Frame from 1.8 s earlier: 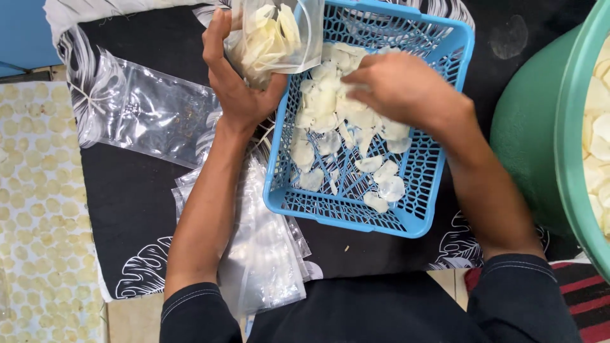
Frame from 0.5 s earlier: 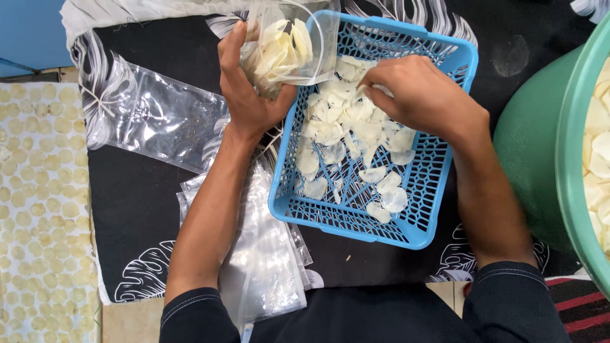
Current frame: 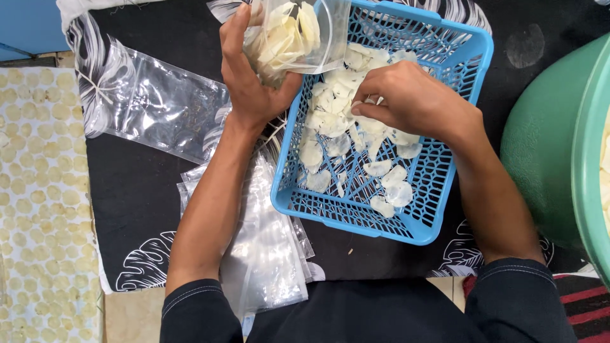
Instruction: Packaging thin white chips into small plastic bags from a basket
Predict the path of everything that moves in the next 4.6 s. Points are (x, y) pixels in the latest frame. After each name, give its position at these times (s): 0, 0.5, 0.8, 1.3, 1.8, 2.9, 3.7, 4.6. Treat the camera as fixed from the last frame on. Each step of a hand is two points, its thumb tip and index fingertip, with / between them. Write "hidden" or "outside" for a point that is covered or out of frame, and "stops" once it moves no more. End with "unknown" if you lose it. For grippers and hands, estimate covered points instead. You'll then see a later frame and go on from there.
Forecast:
clear plastic bag of chips: (291, 38) (289, 43) (292, 42) (288, 45) (283, 45) (279, 13) (301, 27) (298, 27)
small pinch of white chips: (370, 101) (394, 42) (332, 63) hidden hidden hidden hidden hidden
left hand: (297, 58)/(244, 12) (309, 60)/(248, 23) (312, 61)/(248, 20) (312, 65)/(248, 22) (308, 62)/(247, 18) (299, 58)/outside (296, 56)/(262, 15) (305, 56)/(273, 19)
right hand: (361, 112)/(360, 105) (399, 39)/(416, 15) (353, 58)/(339, 45) (340, 63)/(340, 54) (318, 49)/(335, 54) (281, 43)/(297, 29) (372, 34)/(371, 27) (383, 123)/(368, 67)

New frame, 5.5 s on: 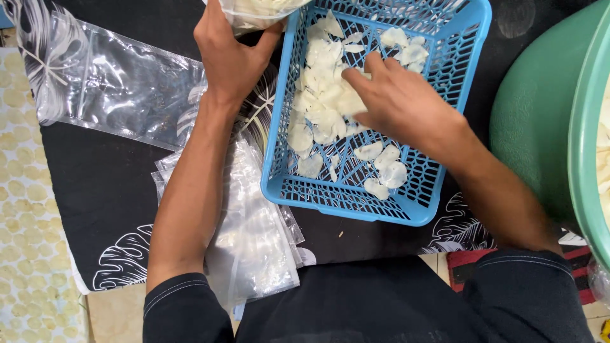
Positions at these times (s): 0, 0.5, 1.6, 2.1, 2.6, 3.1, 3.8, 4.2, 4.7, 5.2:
clear plastic bag of chips: (259, 11) (261, 12) (265, 13) (267, 14) (270, 14) (272, 11) outside (280, 2) outside (284, 4)
small pinch of white chips: hidden hidden hidden (345, 59) (339, 67) (332, 44) outside outside outside hidden
left hand: (279, 18)/outside (281, 17)/outside (281, 18)/outside (280, 19)/outside (282, 22)/outside (281, 20)/outside (277, 24)/outside (278, 31)/outside stops
right hand: (361, 114)/(351, 71) (369, 68)/(359, 49) (344, 77)/(331, 65) (351, 80)/(331, 45) (353, 83)/(326, 59) (320, 131)/(307, 106) outside outside outside outside

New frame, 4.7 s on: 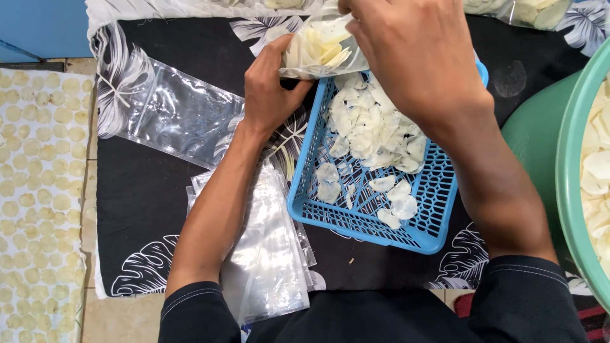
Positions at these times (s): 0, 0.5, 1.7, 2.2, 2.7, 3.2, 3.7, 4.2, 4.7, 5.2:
clear plastic bag of chips: (319, 48) (321, 53) (305, 63) (306, 63) (305, 49) (299, 43) (301, 44) (296, 55) stops
left hand: (309, 73)/(294, 36) (311, 75)/(297, 36) (306, 76)/(293, 34) (307, 77)/(294, 35) (306, 72)/(272, 19) (312, 74)/(268, 18) (316, 67)/(273, 30) (321, 66)/(275, 28) (318, 70)/(284, 38) (318, 70)/(285, 38)
right hand: (352, 22)/(353, 6) (349, 15)/(351, 18) (332, 60)/(322, 43) (323, 54)/(318, 44) (354, 39)/(319, 37) (326, 70)/(327, 61) (330, 68)/(328, 17) (384, 159)/(375, 82) (384, 98)/(385, 77) (357, 138)/(356, 109)

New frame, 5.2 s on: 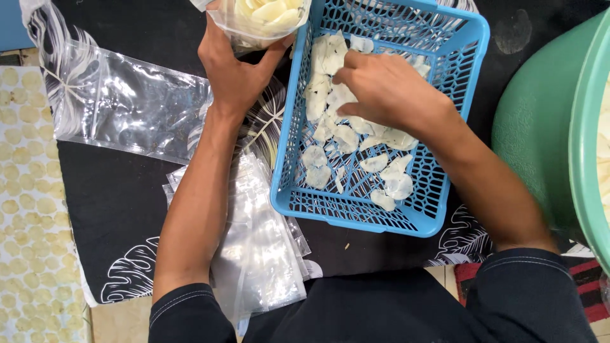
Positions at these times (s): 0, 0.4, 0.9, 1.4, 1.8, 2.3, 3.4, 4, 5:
clear plastic bag of chips: (263, 21) (266, 23) (275, 13) (283, 9) (280, 7) (272, 14) (279, 24) (295, 19) (293, 11)
small pinch of white chips: hidden hidden hidden (333, 135) outside hidden hidden hidden hidden
right hand: (343, 111)/(340, 77) (333, 71)/(331, 68) (321, 160)/(305, 147) (321, 147)/(325, 136) outside outside (286, 7)/outside (320, 172)/(309, 165) (333, 120)/(322, 114)

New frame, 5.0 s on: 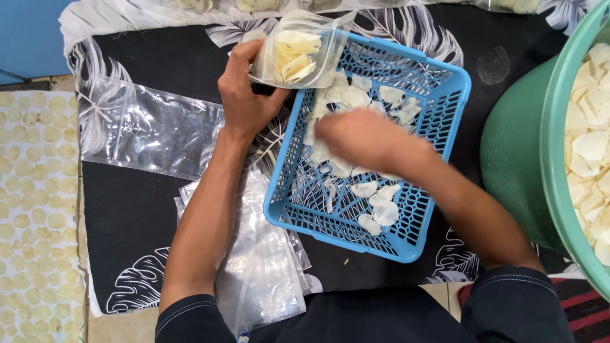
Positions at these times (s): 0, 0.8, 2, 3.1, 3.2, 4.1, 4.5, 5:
clear plastic bag of chips: (299, 53) (300, 55) (291, 64) (278, 75) (280, 76) (257, 34) outside outside
blue plastic basket: (366, 148) (366, 148) (366, 148) (366, 148) (366, 148) (365, 164) stops
left hand: (292, 74)/(265, 42) (292, 76)/(265, 45) (286, 82)/(265, 49) (292, 84)/(267, 50) (293, 85)/(268, 48) (274, 70)/(234, 47) (211, 30)/(183, 18) (191, 22)/outside
right hand: (333, 145)/(323, 139) (366, 110)/(360, 95) (324, 34)/(320, 29) (293, 76)/(295, 79) (290, 76)/(295, 82) (322, 16)/(326, 16) (320, 41)/(317, 30) (318, 61)/(317, 40)

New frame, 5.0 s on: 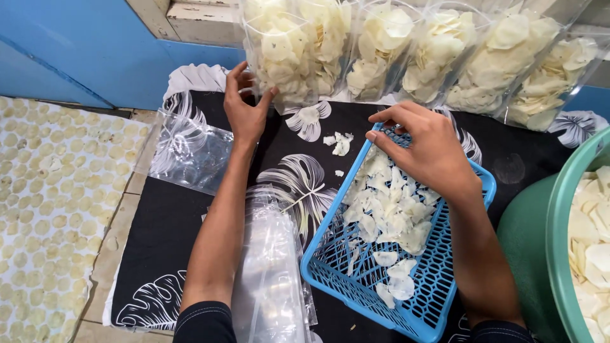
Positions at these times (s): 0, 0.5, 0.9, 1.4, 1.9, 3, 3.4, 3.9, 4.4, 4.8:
clear plastic bag of chips: (280, 55) (298, 67) stops
blue plastic basket: (396, 231) (398, 214) stops
stack of empty clear plastic bags: (269, 274) (269, 274) (269, 274) (280, 249) (275, 268) (322, 295) stops
large handful of white chips: hidden hidden hidden hidden hidden outside outside outside outside (609, 260)
left hand: (276, 91)/(248, 64) (230, 72)/(238, 66) (186, 60)/(188, 77) (205, 61)/(226, 62) unknown
right hand: (373, 136)/(375, 122) (404, 155)/(410, 135) (393, 275)/(404, 248) (277, 320)/(274, 276) (288, 335)/(286, 294) (599, 247)/outside (605, 256)/outside outside/(609, 259) outside outside

